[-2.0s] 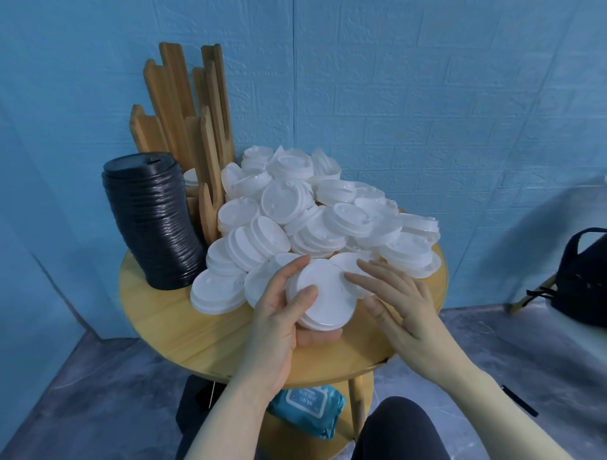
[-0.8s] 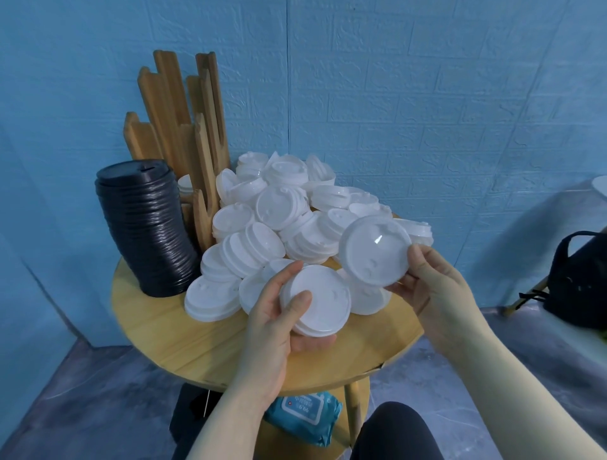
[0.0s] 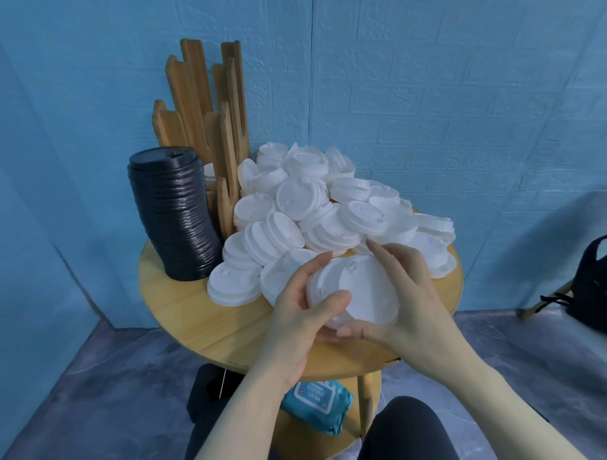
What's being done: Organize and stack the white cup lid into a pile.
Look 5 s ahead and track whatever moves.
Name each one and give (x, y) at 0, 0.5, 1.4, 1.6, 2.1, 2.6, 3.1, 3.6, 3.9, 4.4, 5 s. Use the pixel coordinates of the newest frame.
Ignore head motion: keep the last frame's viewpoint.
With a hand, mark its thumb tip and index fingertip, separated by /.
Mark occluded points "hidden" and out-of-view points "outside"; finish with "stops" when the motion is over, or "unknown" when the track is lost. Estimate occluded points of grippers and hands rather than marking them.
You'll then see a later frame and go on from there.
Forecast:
stack of white cup lids: (330, 296) (345, 298) (341, 292) (343, 292) (339, 291) (327, 292) (329, 291) (345, 296) (345, 297) (357, 299) (354, 297)
white cup lid: (390, 284) (390, 284) (390, 284) (387, 280) (399, 251) (370, 292) (363, 286) (350, 293) (350, 295) hidden hidden
left hand: (355, 296)/(337, 256) (350, 296)/(345, 259) (331, 281)/(332, 255) (340, 280)/(333, 256) (333, 278)/(327, 250) (354, 293)/(334, 254) (354, 294)/(335, 253) (347, 290)/(339, 255) (341, 288)/(331, 247) (352, 296)/(350, 258) (350, 297)/(345, 260)
right hand: (341, 323)/(365, 239) (356, 332)/(342, 253) (391, 298)/(385, 267) (390, 302)/(384, 303) (427, 271)/(410, 263) (391, 276)/(373, 266) (341, 322)/(373, 244) (350, 335)/(348, 255) (336, 334)/(350, 257) (358, 335)/(366, 259) (408, 259)/(426, 230)

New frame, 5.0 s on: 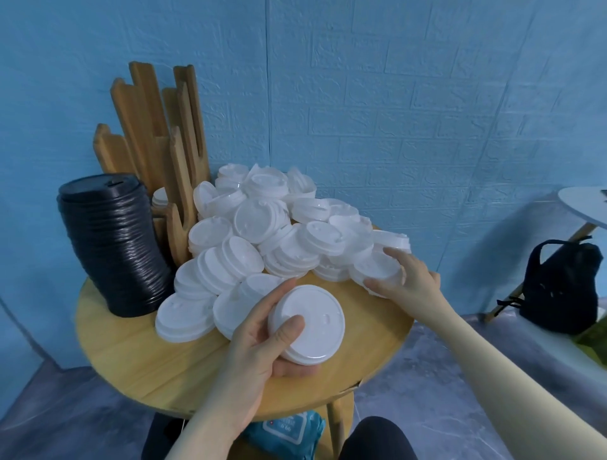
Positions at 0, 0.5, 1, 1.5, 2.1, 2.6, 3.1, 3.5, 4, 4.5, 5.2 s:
stack of white cup lids: (307, 324) (307, 324) (296, 324) (294, 324) (298, 320) (304, 323) (308, 319) (308, 321) (305, 319) (291, 325) (302, 322)
white cup lid: (377, 267) (364, 286) (314, 302) (318, 306) (308, 316) hidden hidden hidden hidden hidden hidden
white cup lid: (380, 291) (380, 291) (380, 291) (380, 291) (380, 291) (380, 291) (383, 280) (362, 304) (375, 295) (328, 315) (311, 324)
left hand: (301, 325)/(298, 285) (300, 323)/(298, 285) (298, 309)/(290, 279) (297, 315)/(289, 278) (305, 319)/(295, 280) (296, 319)/(297, 282) (297, 320)/(295, 280) (299, 322)/(297, 280) (300, 318)/(295, 279) (311, 331)/(298, 284) (309, 331)/(299, 283)
right hand: (366, 277)/(382, 247) (360, 311)/(372, 261) (319, 325)/(319, 286) (318, 323)/(321, 316) (302, 349)/(308, 275) (289, 360)/(309, 278) (389, 299)/(385, 284) (381, 309)/(376, 310) (409, 274)/(388, 275) (348, 275)/(333, 285) (308, 368)/(315, 275)

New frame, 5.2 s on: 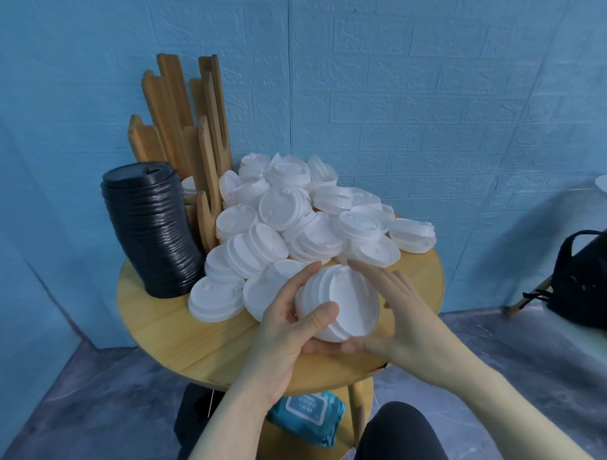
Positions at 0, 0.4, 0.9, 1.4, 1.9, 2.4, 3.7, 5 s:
white cup lid: (358, 226) (358, 226) (358, 226) (358, 226) (358, 226) (364, 220) (343, 298) hidden
left hand: (339, 311)/(327, 267) (336, 307)/(331, 268) (329, 299)/(329, 266) (329, 303)/(330, 269) (321, 296)/(320, 265) stops
right hand: (339, 347)/(344, 259) (342, 353)/(328, 266) (325, 363)/(344, 273) (337, 359)/(338, 267) (360, 236)/(374, 196) (353, 232)/(361, 203) (335, 334)/(353, 322) (388, 282)/(386, 272)

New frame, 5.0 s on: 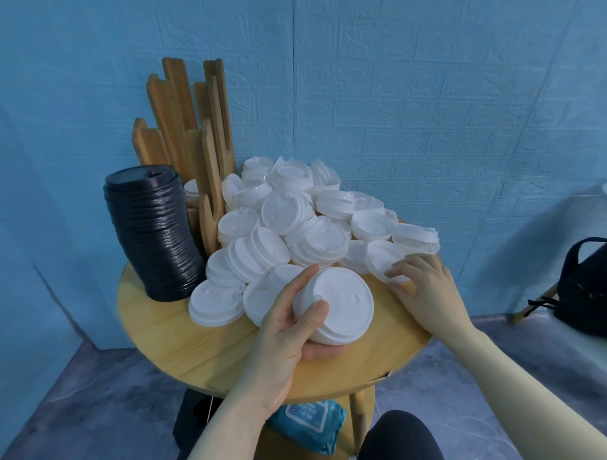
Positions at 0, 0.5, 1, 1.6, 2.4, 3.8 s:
stack of white cup lids: (335, 305) (333, 303) (332, 304) (323, 305) (323, 304) (344, 316)
white cup lid: (388, 261) (391, 263) (389, 260) (362, 313) (350, 324) (350, 315)
left hand: (326, 307)/(323, 271) (330, 298)/(320, 267) (331, 300)/(320, 267) (332, 301)/(320, 268) (339, 318)/(318, 267) (336, 311)/(335, 273)
right hand: (391, 289)/(388, 279) (417, 266)/(404, 258) (409, 265)/(390, 237) (346, 298)/(351, 253) (338, 308)/(367, 290) (334, 361)/(345, 273)

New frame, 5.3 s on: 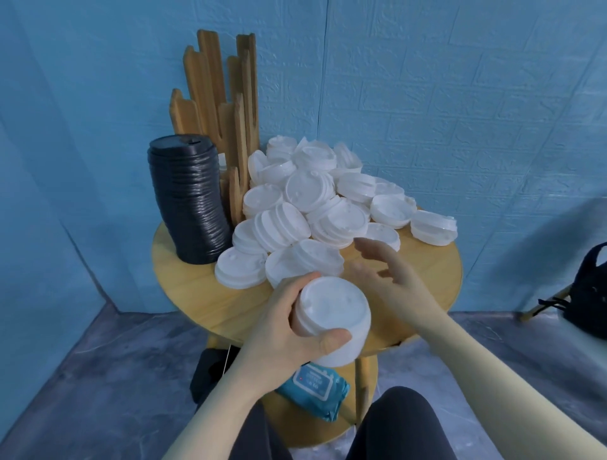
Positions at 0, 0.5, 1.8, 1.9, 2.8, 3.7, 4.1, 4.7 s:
stack of white cup lids: (332, 320) (349, 317) (379, 294) (378, 295) (378, 293) (377, 287) stops
white cup lid: (318, 257) (348, 244) (386, 270) (385, 269) (381, 271) hidden hidden hidden
white cup lid: (380, 236) (380, 236) (380, 236) (380, 236) (380, 236) (380, 236) (391, 249) (427, 248)
left hand: (348, 339)/(324, 277) (363, 337)/(338, 272) (396, 312)/(365, 244) (395, 309)/(369, 247) (397, 315)/(369, 248) (388, 309)/(365, 247) (389, 309)/(363, 246) (392, 307)/(368, 242)
right hand: (352, 259)/(351, 237) (338, 256)/(353, 224) (373, 288)/(404, 286) (361, 285)/(397, 289) (365, 290)/(369, 255) (407, 235)/(398, 220) (402, 263)/(396, 255) (417, 257)/(425, 229)

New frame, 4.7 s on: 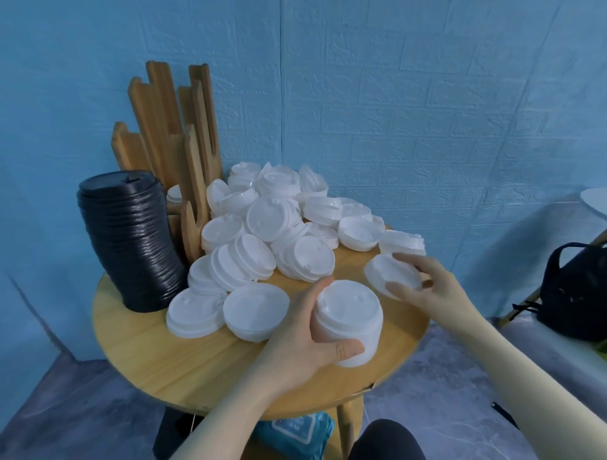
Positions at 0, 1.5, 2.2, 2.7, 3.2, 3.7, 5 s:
stack of white cup lids: (347, 322) (375, 287) (374, 279) (373, 280) (367, 289) (366, 282) (364, 277)
white cup lid: (393, 275) (377, 263) hidden hidden hidden hidden hidden
white cup lid: (402, 243) (402, 243) (402, 244) (404, 235) (370, 259) (365, 257) (364, 260)
left hand: (361, 345)/(332, 273) (398, 298)/(361, 242) (392, 291)/(367, 249) (391, 292)/(367, 249) (393, 293)/(363, 231) (392, 296)/(355, 238) (385, 294)/(359, 240)
right hand: (386, 283)/(390, 253) (411, 239)/(403, 232) (398, 246)/(413, 227) (398, 251)/(414, 222) (370, 262)/(368, 251) (367, 266)/(369, 262) (399, 273)/(399, 238)

